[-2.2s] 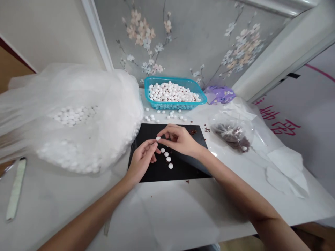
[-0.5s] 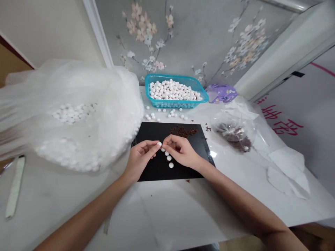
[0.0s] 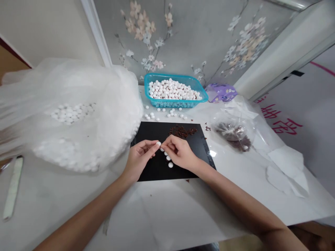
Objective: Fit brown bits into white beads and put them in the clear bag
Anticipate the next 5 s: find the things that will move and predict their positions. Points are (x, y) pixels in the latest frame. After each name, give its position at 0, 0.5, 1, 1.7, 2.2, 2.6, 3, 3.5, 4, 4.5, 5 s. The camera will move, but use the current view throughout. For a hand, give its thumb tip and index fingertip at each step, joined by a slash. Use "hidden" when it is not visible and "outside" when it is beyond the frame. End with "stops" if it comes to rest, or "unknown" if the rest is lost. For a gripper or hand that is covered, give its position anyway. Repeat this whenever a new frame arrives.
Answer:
right hand: (163, 147)/(165, 150) (163, 145)/(165, 147) (186, 118)/(188, 118) (168, 140)/(165, 138) (169, 133)/(167, 135) (162, 141)/(162, 142) (160, 142)/(161, 143) (159, 142)/(163, 142) (166, 126)/(167, 124) (156, 118)/(156, 119) (161, 124)/(160, 118)

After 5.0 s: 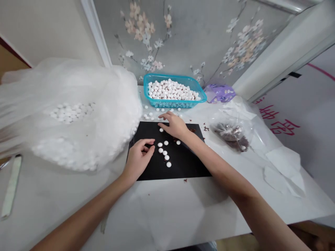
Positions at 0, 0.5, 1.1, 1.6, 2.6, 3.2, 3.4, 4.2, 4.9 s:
white bead: hidden hidden (188, 159) (196, 156) (196, 157) (197, 158) (195, 155) stops
small brown bit: hidden hidden hidden hidden (192, 141) (201, 142) (199, 148) (196, 152) hidden
left hand: (155, 146)/(156, 142) (154, 145)/(155, 139) (190, 157)/(189, 154) (198, 154)/(198, 154) (198, 156)/(197, 153) (198, 156)/(199, 155) (197, 154)/(199, 156) (195, 154)/(197, 158) (193, 153)/(191, 155)
right hand: (160, 124)/(159, 119) (163, 133)/(160, 130) (196, 136)/(191, 132) (199, 136)/(195, 135) (196, 143)/(192, 139) (205, 147)/(210, 142) (203, 152)/(209, 147) (201, 158)/(205, 153) (199, 161)/(208, 155)

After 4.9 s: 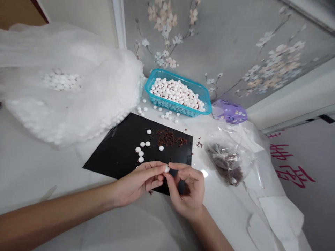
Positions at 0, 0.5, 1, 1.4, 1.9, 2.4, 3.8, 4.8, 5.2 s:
white bead: (167, 169) (167, 168) (168, 166) (143, 133) stops
white bead: hidden hidden hidden hidden hidden (142, 114) (179, 182) (173, 163) (170, 157)
left hand: (166, 167)/(165, 167) (166, 167)/(165, 167) (168, 166)/(168, 168) (145, 137)/(146, 135) (141, 118)/(142, 113) (142, 116)/(142, 114) (183, 182)/(179, 183) (174, 162)/(174, 163) (170, 156)/(173, 157)
right hand: (170, 178)/(179, 175) (169, 177)/(178, 174) (171, 176)/(180, 174) (179, 159)/(183, 157) (174, 150)/(173, 143) (173, 150)/(170, 145) (167, 152)/(164, 151) (178, 154)/(176, 154) (177, 157)/(173, 156)

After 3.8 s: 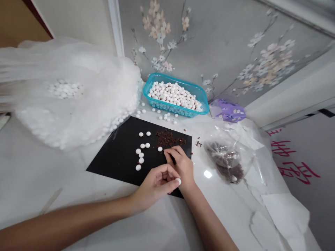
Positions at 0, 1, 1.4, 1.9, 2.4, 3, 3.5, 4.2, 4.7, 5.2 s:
white bead: (178, 181) (173, 163) (170, 157) (169, 155) (169, 155) (168, 157) (171, 171) stops
white bead: hidden hidden hidden hidden hidden hidden hidden hidden (144, 119) (173, 159)
small brown bit: hidden (176, 151) (172, 154) (170, 155) (170, 156) hidden hidden hidden hidden hidden
left hand: (182, 181)/(179, 182) (173, 162)/(174, 163) (169, 157)/(172, 157) (169, 155)/(172, 157) (169, 154)/(172, 158) (167, 154)/(171, 156) (173, 175)/(175, 174) (135, 119)/(139, 112) (145, 123)/(146, 119) (174, 161)/(174, 157)
right hand: (167, 153)/(164, 152) (177, 154)/(176, 154) (176, 157)/(173, 156) (174, 159)/(172, 156) (172, 161)/(171, 156) (171, 162)/(168, 158) (183, 149)/(180, 143) (185, 148)/(183, 147) (186, 149)/(185, 147) (183, 150)/(181, 148)

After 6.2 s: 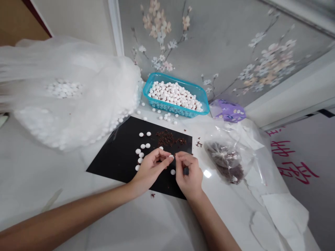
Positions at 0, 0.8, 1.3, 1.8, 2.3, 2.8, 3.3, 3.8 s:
white bead: (171, 157) (171, 157) (170, 157) (174, 159) (152, 135) (140, 128) hidden hidden
left hand: (173, 158)/(171, 157) (173, 157)/(170, 159) (172, 157)/(169, 159) (175, 161)/(172, 160) (152, 139)/(155, 132) (145, 130)/(138, 131) (147, 128)/(147, 124) (151, 122)/(152, 121)
right hand: (178, 160)/(179, 159) (172, 163)/(172, 168) (172, 163)/(175, 166) (180, 161)/(183, 158) (176, 159)/(172, 157) (183, 150)/(180, 144) (181, 150)/(179, 152) (182, 150)/(180, 151)

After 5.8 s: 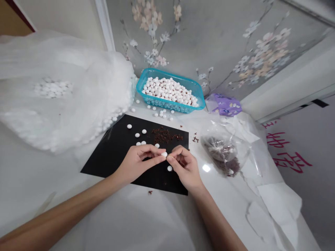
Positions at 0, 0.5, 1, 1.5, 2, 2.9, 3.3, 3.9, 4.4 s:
white bead: (164, 154) (164, 157) (149, 144) (147, 151) stops
white bead: hidden hidden hidden hidden (157, 114) (171, 162) (171, 163) (169, 160) (167, 154)
left hand: (165, 159)/(165, 154) (165, 159)/(164, 158) (149, 146)/(152, 145) (146, 119)/(150, 118) (160, 118)/(159, 117) (172, 164)/(173, 161) (173, 165)/(174, 164) (170, 162)/(171, 159) (167, 156)/(168, 153)
right hand: (169, 157)/(171, 161) (167, 158)/(173, 162) (169, 153)/(166, 143) (167, 157)/(166, 156) (170, 156)/(166, 156) (178, 145)/(179, 147) (181, 144)/(181, 140) (182, 142)/(181, 143) (175, 150)/(174, 152)

